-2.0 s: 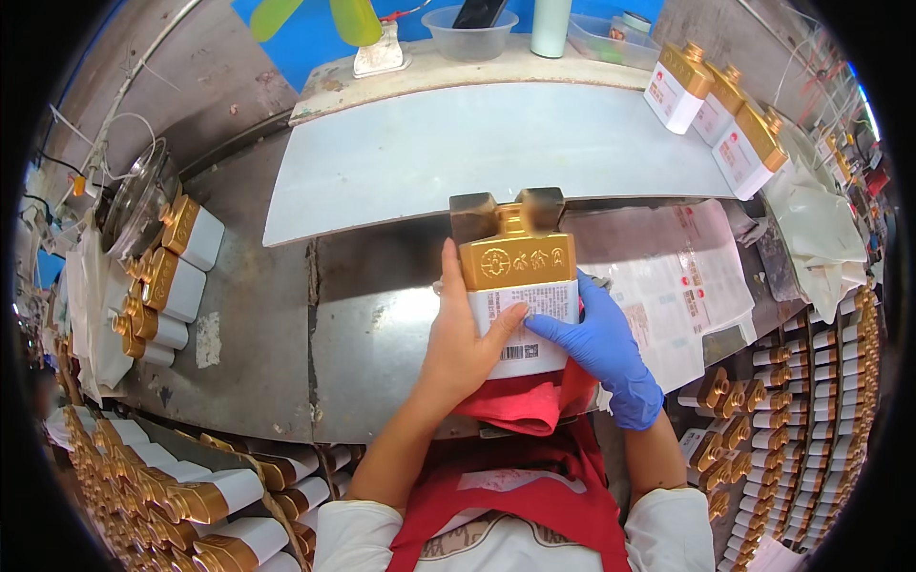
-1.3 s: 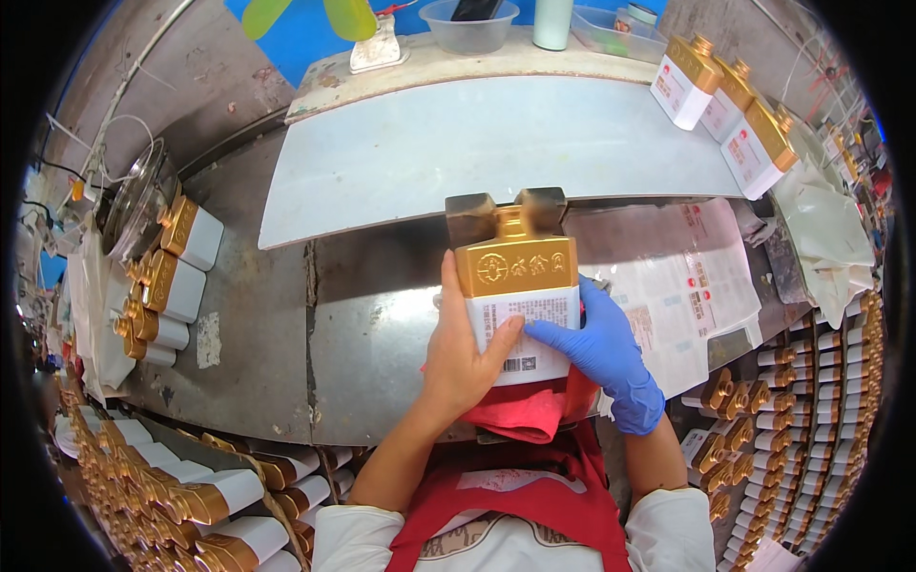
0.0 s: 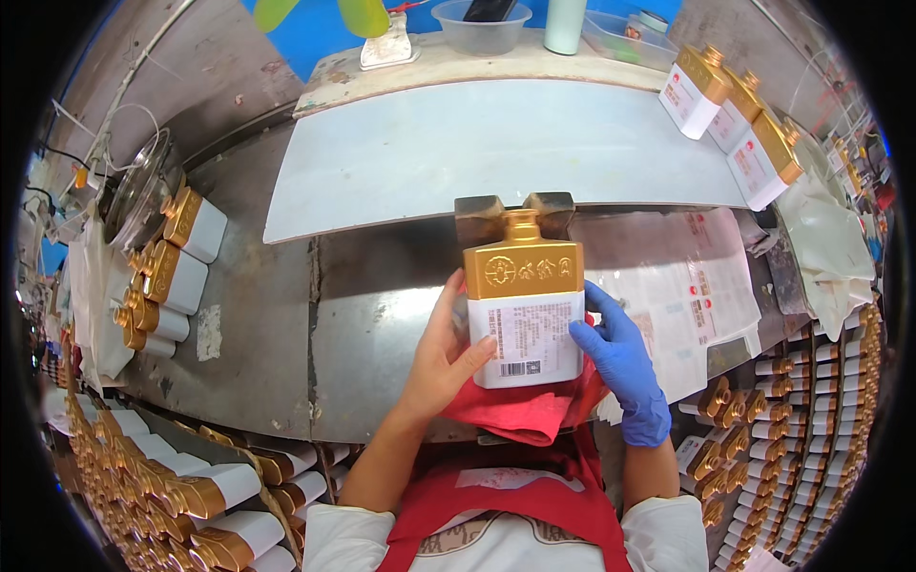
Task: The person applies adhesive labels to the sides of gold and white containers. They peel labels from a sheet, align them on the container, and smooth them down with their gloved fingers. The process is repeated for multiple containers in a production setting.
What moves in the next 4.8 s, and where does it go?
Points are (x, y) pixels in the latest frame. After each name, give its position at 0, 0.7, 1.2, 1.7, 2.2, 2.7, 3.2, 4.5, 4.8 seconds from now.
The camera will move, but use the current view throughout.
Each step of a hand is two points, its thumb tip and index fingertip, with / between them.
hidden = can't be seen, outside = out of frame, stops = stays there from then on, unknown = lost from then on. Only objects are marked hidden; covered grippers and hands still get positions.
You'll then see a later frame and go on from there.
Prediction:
red squeegee card: (590, 389) (581, 395) (583, 396) (583, 395) (580, 393) (580, 394) (581, 394) (596, 330) (618, 298)
left hand: (492, 340)/(462, 276) (497, 323)/(464, 267) (496, 322)/(465, 264) (508, 331)/(460, 265) (505, 329)/(461, 266) (504, 329)/(462, 266) (505, 328)/(463, 267) (492, 336)/(468, 269) (482, 328)/(465, 268)
right hand: (568, 329)/(581, 283) (554, 332)/(572, 289) (551, 337)/(569, 288) (555, 325)/(566, 284) (554, 324)/(566, 285) (555, 322)/(565, 282) (556, 322)/(569, 282) (596, 333)/(615, 300) (605, 309)/(618, 279)

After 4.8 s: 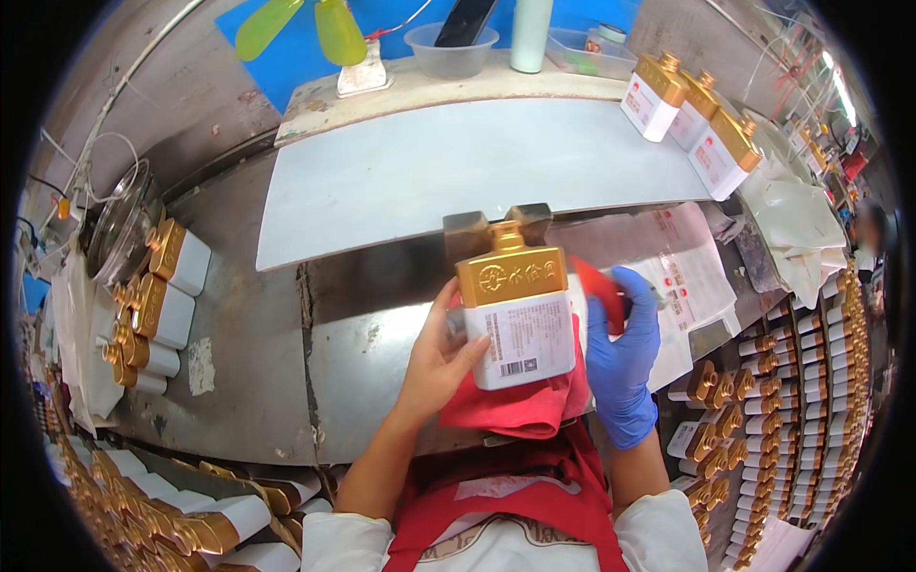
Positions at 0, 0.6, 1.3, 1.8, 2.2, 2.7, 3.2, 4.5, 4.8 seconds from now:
gold and white bottle: (515, 307) (516, 307) (509, 313) (515, 308) (517, 314) (487, 305) (473, 310) (506, 295) (506, 295)
red squeegee card: (600, 293) (545, 309) (510, 275) (593, 304) (594, 318) (686, 359) (673, 251) (703, 360) (699, 372)
left hand: (477, 336)/(454, 283) (477, 369)/(456, 298) (514, 377)/(453, 305) (522, 394)/(512, 352) (513, 390)/(515, 337) (478, 372)/(485, 327) (471, 372)/(474, 331) (649, 328)/(641, 314) (641, 338)/(634, 334)
right hand: (589, 305)/(598, 276) (570, 334)/(566, 332) (528, 323)/(525, 300) (580, 253)/(560, 252) (595, 275)/(570, 247) (680, 309)/(676, 300) (657, 220)/(656, 205) (664, 315)/(657, 309) (667, 329)/(662, 325)

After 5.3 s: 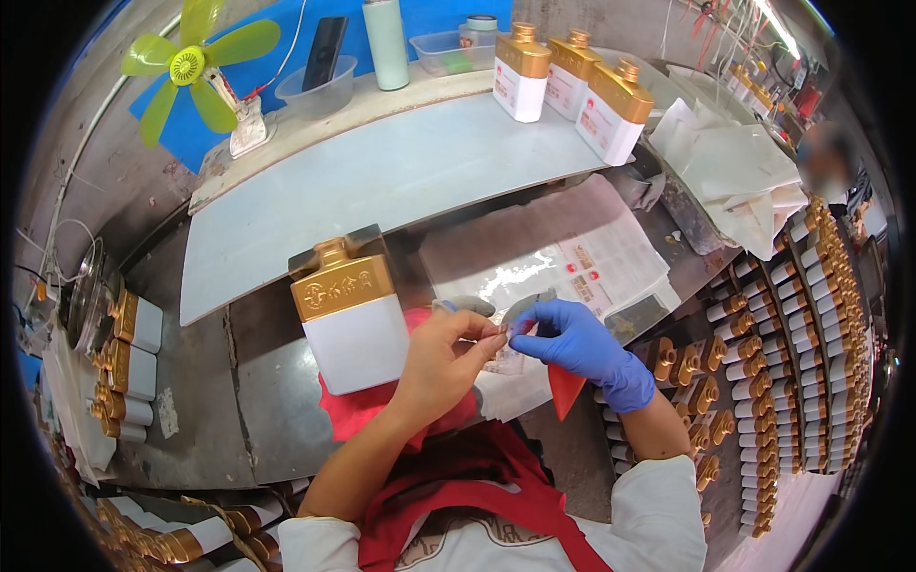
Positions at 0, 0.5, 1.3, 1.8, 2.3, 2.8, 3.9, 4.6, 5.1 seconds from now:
red squeegee card: (565, 388) (599, 401) (617, 419) (603, 408) (500, 407) (438, 425) (426, 387) (443, 387) (465, 371)
clear label with red logo: (504, 350) (504, 334) (500, 336) (497, 337) (443, 342) (381, 377) (384, 352) (385, 347) (386, 345)
left hand: (497, 341)/(493, 336) (486, 342)/(484, 337) (476, 350)/(474, 345) (470, 354)/(467, 347) (395, 380)/(385, 365) (304, 363)/(307, 324) (349, 334)/(305, 302) (347, 333)/(302, 299) (313, 336)/(297, 304)
right hand: (517, 345)/(515, 332) (564, 364)/(569, 356) (586, 378)/(576, 352) (598, 362)/(599, 338) (470, 343)/(472, 338) (383, 361)/(397, 352) (382, 332)/(411, 288) (402, 345)/(425, 288) (432, 309)/(435, 286)

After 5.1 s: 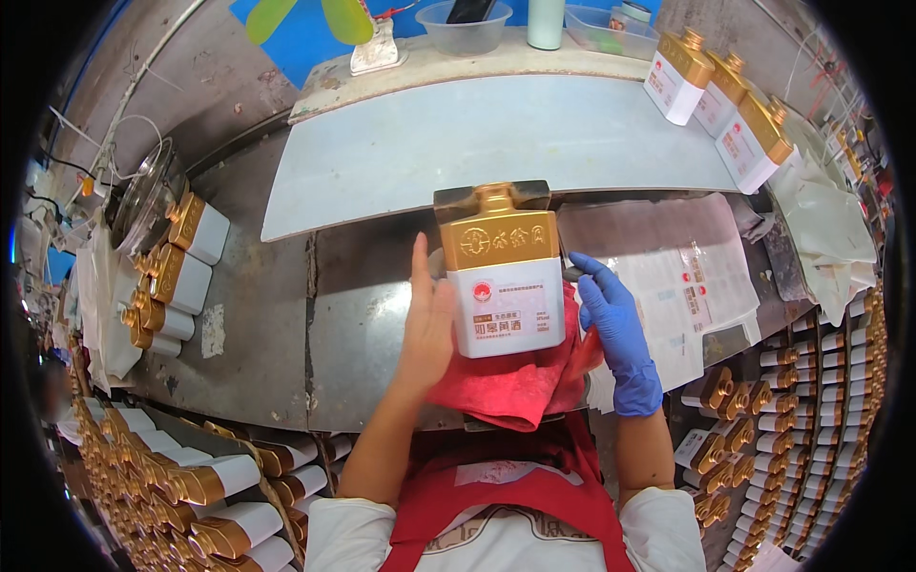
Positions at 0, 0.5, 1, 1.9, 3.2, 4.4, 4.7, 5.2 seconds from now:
red squeegee card: (585, 355) (573, 363) (564, 362) (559, 363) (616, 311) (534, 307) (596, 354) (561, 361)
left hand: (445, 283)/(423, 244) (478, 285)/(436, 237) unknown
right hand: (573, 284)/(573, 260) (546, 307)/(567, 262) (537, 308)/(561, 261) (535, 305)/(558, 261) (638, 281)/(614, 272) (541, 313)/(552, 281) (569, 304)/(585, 265) (526, 313)/(551, 267)

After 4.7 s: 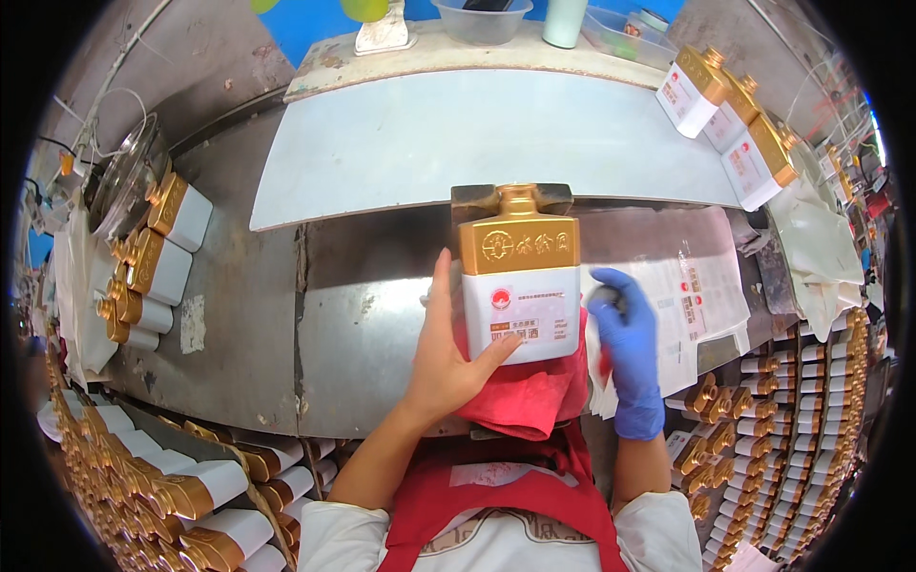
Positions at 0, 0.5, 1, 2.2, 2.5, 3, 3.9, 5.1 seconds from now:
red squeegee card: (604, 363) (569, 369) (580, 352) (602, 310) (604, 305) (601, 305) (576, 349) (575, 367)
left hand: (511, 341)/(445, 254) (515, 315)/(454, 241) (511, 312)/(452, 241) unknown
right hand: (580, 313)/(596, 273) (537, 320)/(560, 273) (559, 289)/(569, 260) (599, 307)/(598, 280) (598, 299)/(600, 274) (603, 291)/(605, 277) (546, 295)/(568, 250) (545, 326)/(572, 258)

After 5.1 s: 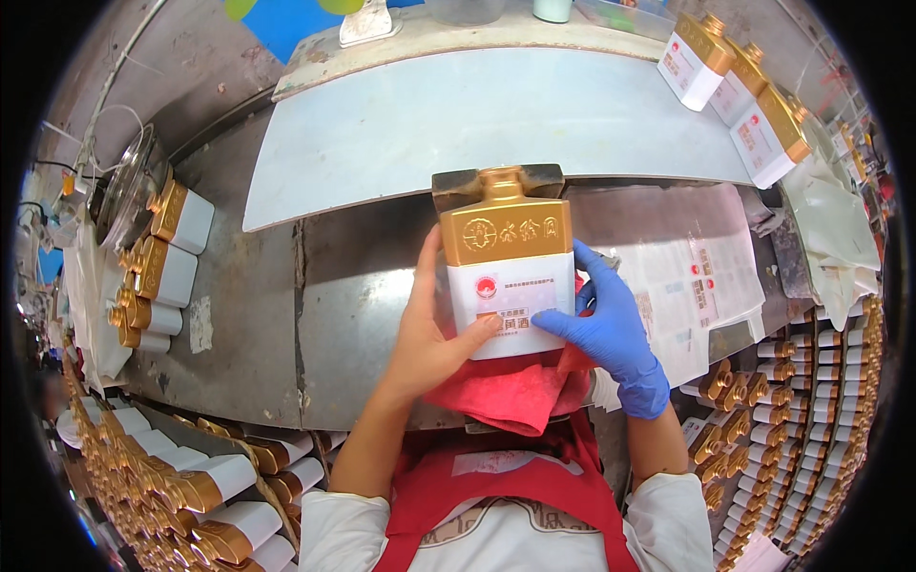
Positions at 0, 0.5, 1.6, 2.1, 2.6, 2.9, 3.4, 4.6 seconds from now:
red squeegee card: (575, 359) (577, 358) (545, 311) (543, 309) (543, 308) (542, 308) (588, 364) (574, 369)
left hand: (494, 321)/(441, 230) (505, 325)/(445, 227) (497, 369)/(442, 263) (506, 361)/(440, 258) (508, 362)/(440, 257) (512, 361)/(439, 257) (494, 315)/(503, 263) (486, 313)/(506, 266)
right hand: (543, 317)/(573, 243) (540, 320)/(571, 242) (553, 333)/(565, 278) (551, 328)/(561, 276) (550, 328)/(557, 276) (549, 328)/(553, 278) (568, 308)/(589, 273) (545, 319)/(569, 268)

